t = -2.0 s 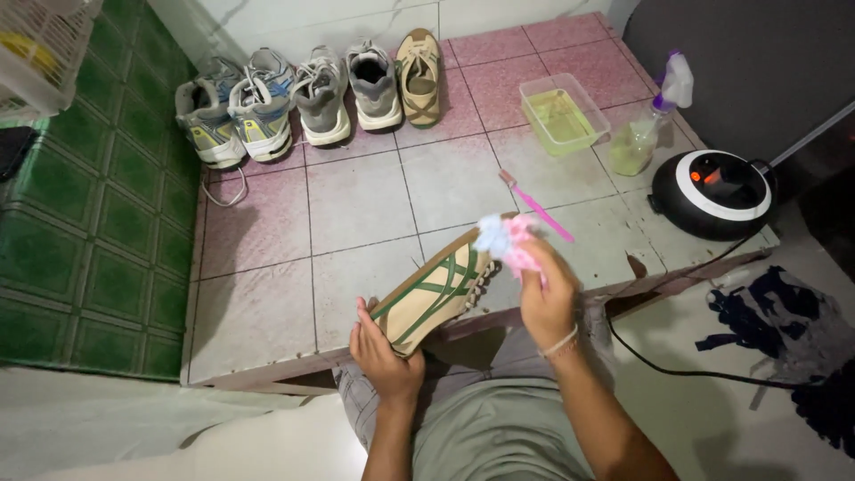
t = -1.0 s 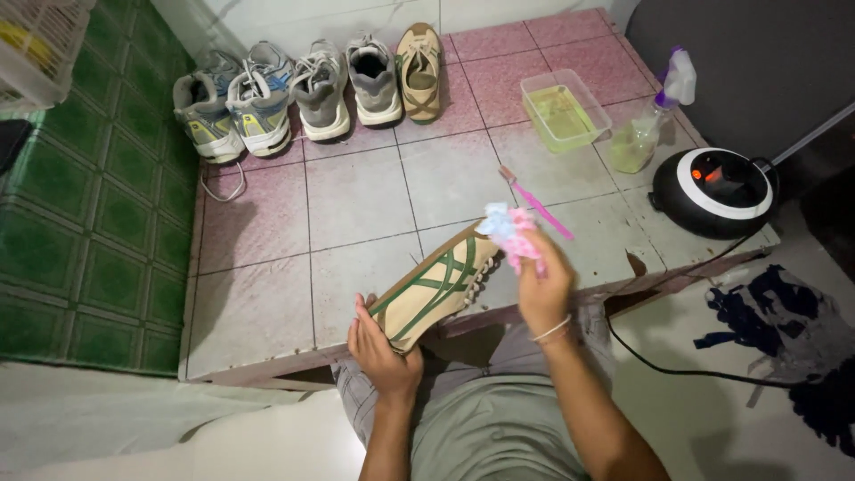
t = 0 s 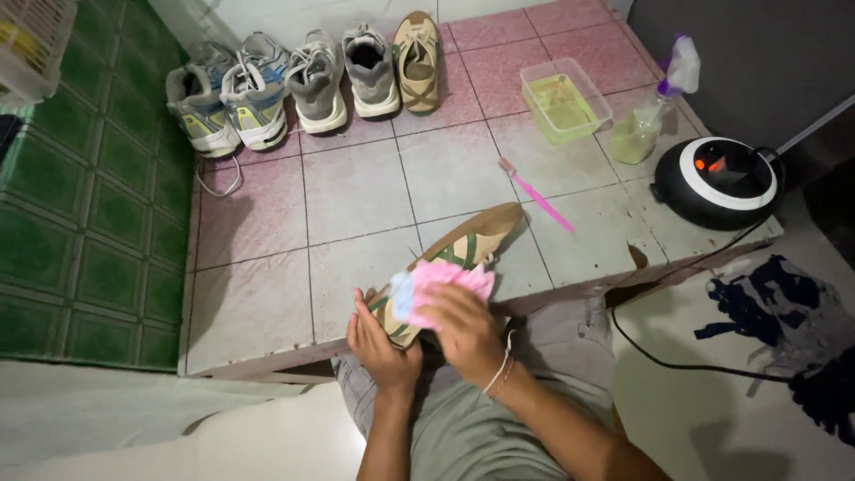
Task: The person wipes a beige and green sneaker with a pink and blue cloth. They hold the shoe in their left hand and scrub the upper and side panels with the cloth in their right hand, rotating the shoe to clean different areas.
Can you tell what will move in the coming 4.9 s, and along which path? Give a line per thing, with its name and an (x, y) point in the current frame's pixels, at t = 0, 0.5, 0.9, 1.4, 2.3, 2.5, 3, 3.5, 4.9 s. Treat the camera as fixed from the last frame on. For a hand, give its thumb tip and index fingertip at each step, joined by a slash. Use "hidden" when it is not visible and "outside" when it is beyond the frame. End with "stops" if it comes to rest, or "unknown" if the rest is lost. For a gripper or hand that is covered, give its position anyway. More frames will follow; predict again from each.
beige sneaker with green stripes: (444, 267) (434, 285) (438, 275) (426, 282) (433, 264) (430, 274) (438, 276) (437, 271) (423, 250)
pink and blue cloth: (438, 287) (489, 232) (422, 315) (462, 253) (447, 279) (490, 232) (480, 238) (504, 221) (487, 236)
left hand: (409, 328)/(358, 304) (401, 318)/(355, 303) (399, 325)/(358, 304) (393, 326)/(354, 300) (396, 331)/(353, 297) (401, 331)/(352, 292) (400, 327)/(381, 285) (405, 323)/(374, 281) (364, 276)/(368, 259)
right hand: (435, 309)/(415, 308) (495, 255)/(483, 251) (426, 337)/(410, 341) (467, 268)/(448, 269) (458, 289)/(441, 292) (512, 232)/(502, 220) (477, 259)/(460, 253) (520, 240)/(517, 225) (489, 251)/(483, 234)

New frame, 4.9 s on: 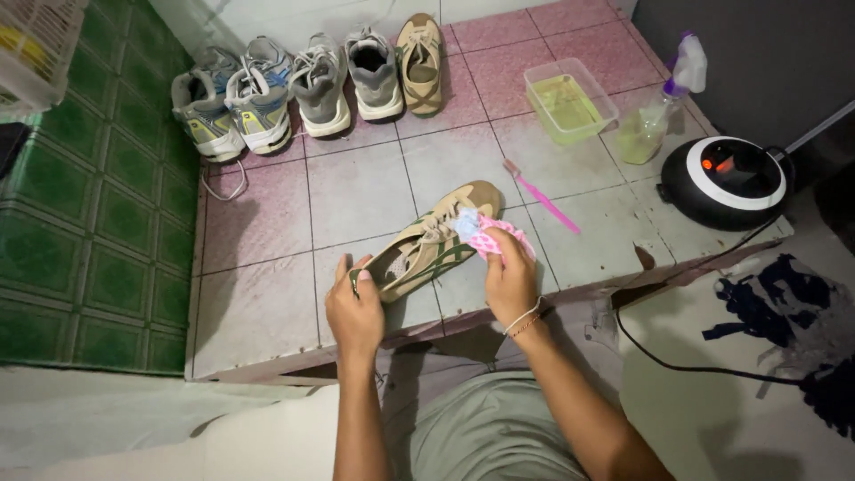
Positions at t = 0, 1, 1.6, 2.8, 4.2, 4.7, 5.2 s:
beige sneaker with green stripes: (425, 249) (439, 228) (417, 239) (433, 238) (439, 237) (421, 245) (412, 247)
pink and blue cloth: (489, 234) (444, 256) (482, 184) (438, 291) (433, 295) (482, 216) (445, 221)
left hand: (366, 275)/(369, 258) (386, 276)/(388, 288) (383, 270)/(370, 282) (378, 280)/(386, 290) (376, 273)/(384, 287) (358, 269)/(371, 277) (354, 271)/(366, 275)
right hand: (491, 249)/(485, 232) (444, 274)/(427, 270) (479, 202)/(466, 185) (445, 306)/(428, 305) (432, 314)/(411, 318) (477, 230)/(464, 222) (452, 232)/(434, 222)

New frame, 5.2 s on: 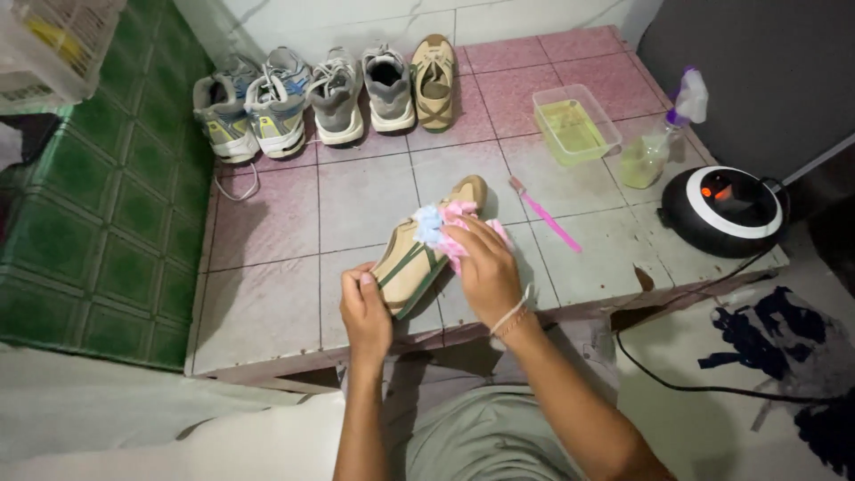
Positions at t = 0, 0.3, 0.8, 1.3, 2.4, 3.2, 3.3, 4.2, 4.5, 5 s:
beige sneaker with green stripes: (419, 254) (429, 241) (423, 253) (435, 241) (440, 247) stops
pink and blue cloth: (454, 230) (425, 286) (473, 219) (431, 267) (465, 272) (494, 223) (489, 251) (460, 281) (460, 289) (513, 263)
left hand: (362, 274)/(373, 279) (367, 277)/(376, 282) (366, 278)/(375, 284) (366, 279)/(377, 286) (381, 281)/(385, 289) (389, 283)/(387, 291) (387, 282)/(386, 290) stops
right hand: (461, 240)/(443, 230) (409, 313)/(388, 310) (471, 237)/(458, 229) (442, 279)/(422, 275) (457, 293)/(438, 291) (504, 247)/(493, 226) (493, 268)/(480, 248) (469, 299)/(459, 283) (475, 302)/(470, 282) (524, 275)/(521, 258)

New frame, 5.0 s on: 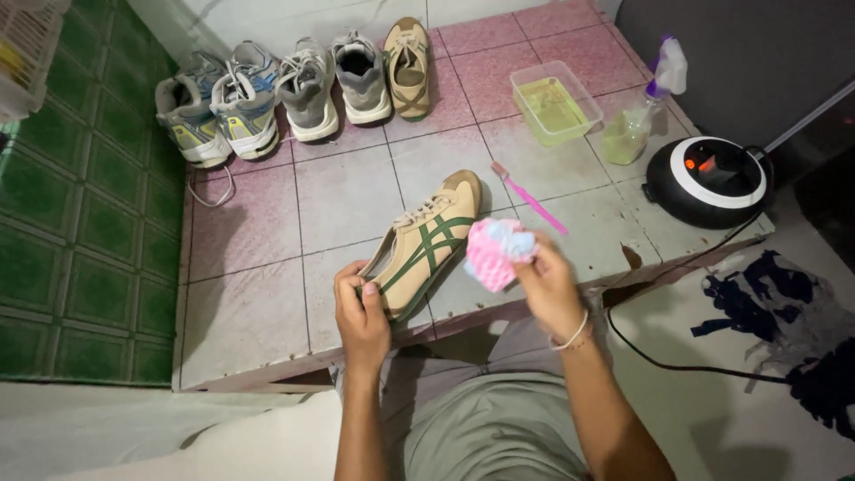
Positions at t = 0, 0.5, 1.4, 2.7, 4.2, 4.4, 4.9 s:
pink and blue cloth: (498, 251) (468, 207) (468, 203) (435, 289) (403, 318) (468, 220) (415, 300)
left hand: (366, 281)/(368, 290) (371, 281)/(373, 290) (381, 287)/(378, 294) (398, 298)/(393, 303) (356, 296)/(367, 288) stops
right hand: (511, 263)/(506, 245) (475, 231)/(471, 197) (471, 222)/(470, 203) (441, 306)/(437, 290) (422, 326)/(396, 331) (495, 236)/(478, 223) (434, 314)/(410, 303)

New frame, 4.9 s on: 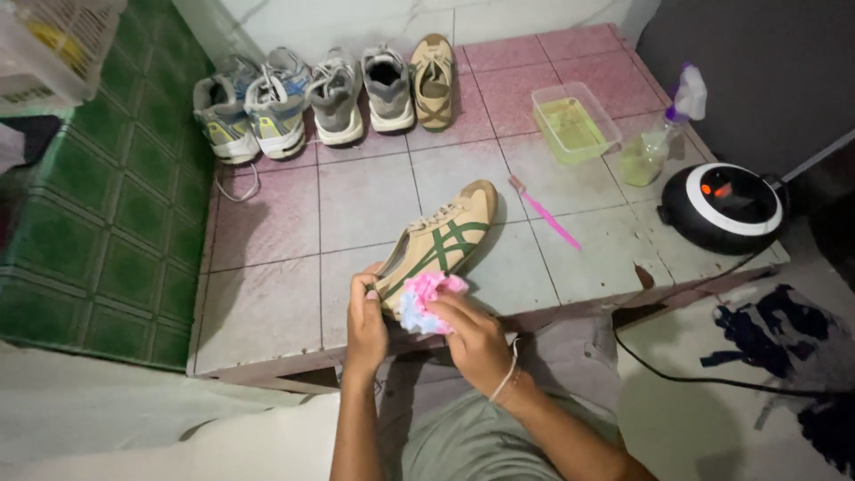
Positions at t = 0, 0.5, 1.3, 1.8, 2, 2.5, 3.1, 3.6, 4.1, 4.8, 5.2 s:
pink and blue cloth: (429, 302) (407, 299) (461, 272) (418, 275) (408, 309) (486, 206) (443, 313) (486, 207) (430, 284) (472, 232) (495, 215)
left hand: (370, 291)/(382, 291) (377, 297)/(386, 293) (378, 294)/(388, 292) (378, 294)/(388, 293) (389, 297)/(387, 290) (375, 294)/(386, 293) stops
right hand: (446, 317)/(423, 305) (409, 317)/(386, 312) (468, 294)/(452, 283) (415, 294)/(396, 283) (423, 327)/(397, 319) (494, 222)/(485, 198) (459, 288)/(449, 287) (489, 233)/(477, 215) (452, 297)/(434, 284) (499, 248)/(486, 232) (505, 231)/(503, 208)

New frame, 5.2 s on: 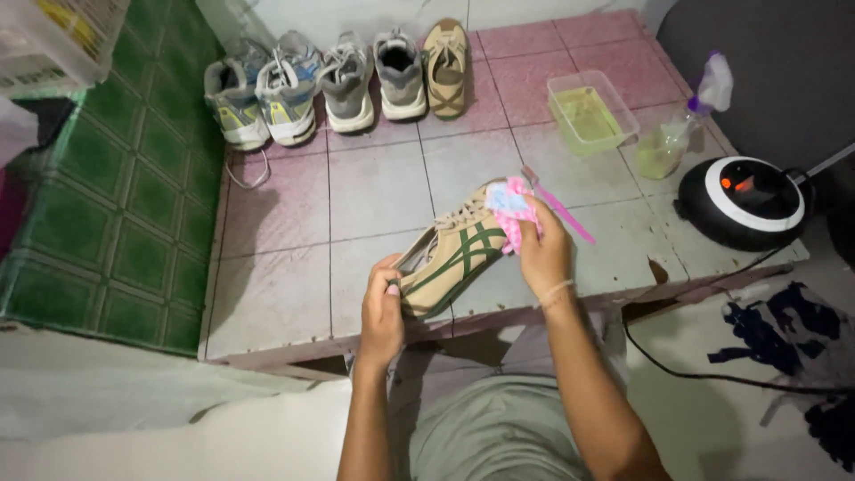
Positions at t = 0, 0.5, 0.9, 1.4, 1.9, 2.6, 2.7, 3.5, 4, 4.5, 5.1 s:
pink and blue cloth: (512, 208) (503, 202) (469, 271) (522, 266) (564, 266) (538, 193) (512, 192) (462, 274) (491, 216) (470, 284) (446, 282)
right hand: (522, 225)/(520, 201) (519, 226)/(507, 203) (489, 287)/(477, 270) (543, 254)/(534, 238) (575, 260)/(554, 229) (547, 209)/(542, 188) (522, 214)/(506, 195) (483, 295)/(464, 269) (500, 242)/(492, 220) (487, 280)/(488, 287) (448, 301)/(444, 283)

